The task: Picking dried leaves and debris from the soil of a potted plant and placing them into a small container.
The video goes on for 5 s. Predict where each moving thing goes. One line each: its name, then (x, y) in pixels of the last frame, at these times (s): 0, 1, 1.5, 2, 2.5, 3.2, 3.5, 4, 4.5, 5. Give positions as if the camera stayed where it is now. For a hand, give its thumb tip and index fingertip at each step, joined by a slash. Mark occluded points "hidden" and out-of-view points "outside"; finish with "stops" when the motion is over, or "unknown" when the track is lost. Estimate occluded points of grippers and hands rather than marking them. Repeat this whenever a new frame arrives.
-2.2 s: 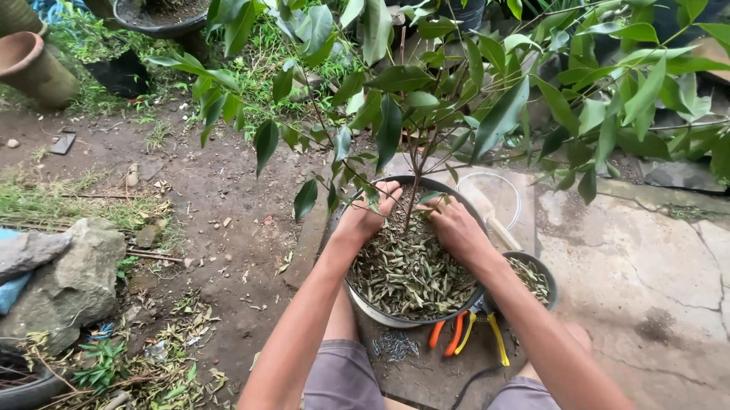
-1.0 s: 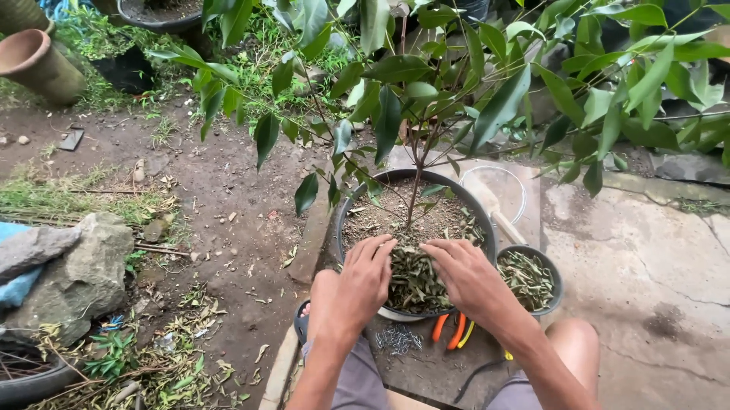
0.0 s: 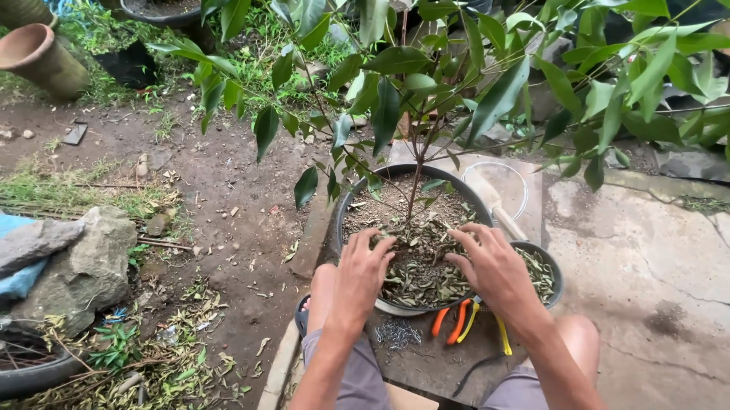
left hand: (391, 255)/(393, 243) (392, 236)/(385, 219) (384, 226)/(385, 223) (376, 212)/(394, 191) (383, 242)/(383, 228) (396, 265)/(404, 229) (413, 287)/(403, 233) (418, 267)/(408, 235) (407, 235)/(405, 223) (425, 255)/(422, 233)
right hand: (451, 254)/(449, 232) (468, 237)/(452, 214) (454, 239)/(422, 216) (469, 220)/(453, 204) (445, 261)/(442, 232) (416, 291)/(425, 236) (443, 259)/(452, 228) (438, 252)/(427, 237) (444, 250)/(434, 239) (524, 280)/(540, 255)

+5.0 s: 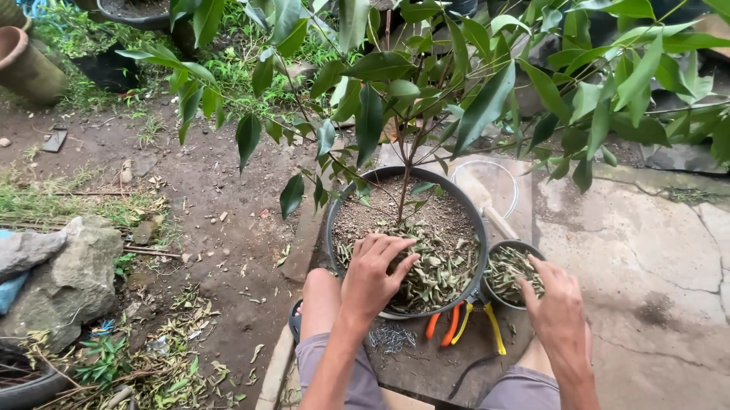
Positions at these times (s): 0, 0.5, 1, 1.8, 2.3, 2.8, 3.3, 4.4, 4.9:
pile of dried leaves: (424, 269) (412, 276) (412, 275) (414, 275) (415, 275) (423, 270) (423, 270) (408, 273) (420, 269)
left hand: (417, 261)/(413, 239) (398, 239)/(390, 225) (393, 238)/(389, 223) (390, 242)/(398, 232) (394, 248)/(405, 237) (394, 247)/(403, 239) (402, 252)/(412, 240) (398, 251)/(399, 234) (396, 246)/(400, 241)
right hand: (517, 282)/(532, 257) (404, 234)/(411, 226) (412, 228)/(407, 221) (418, 228)/(418, 226) (414, 237)/(416, 235) (451, 247)/(454, 237) (513, 266)/(514, 253) (422, 268)/(420, 248) (450, 262)/(440, 248)

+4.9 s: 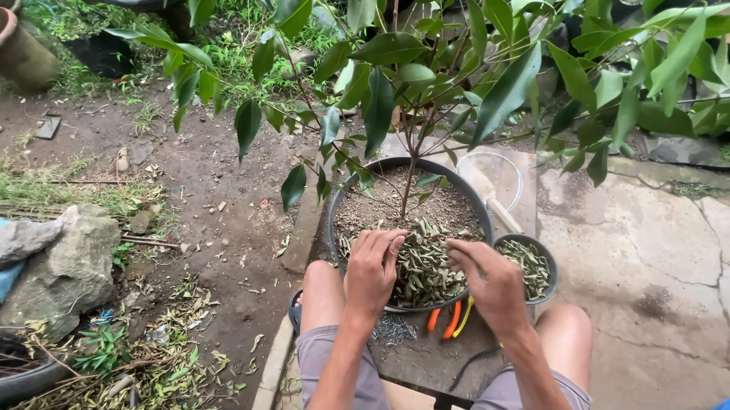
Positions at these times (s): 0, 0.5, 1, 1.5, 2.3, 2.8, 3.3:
left hand: (401, 240)/(406, 235) (403, 241)/(407, 237) (414, 252)/(420, 244) (402, 282)/(397, 252) (401, 244)/(404, 238) (401, 243)/(404, 239) (418, 260)/(418, 242)
right hand: (456, 258)/(447, 243) (538, 264)/(532, 253) (461, 275)/(458, 257) (437, 262)/(438, 234) (433, 252)/(435, 246) (507, 256)/(507, 251) (498, 271)/(496, 254)

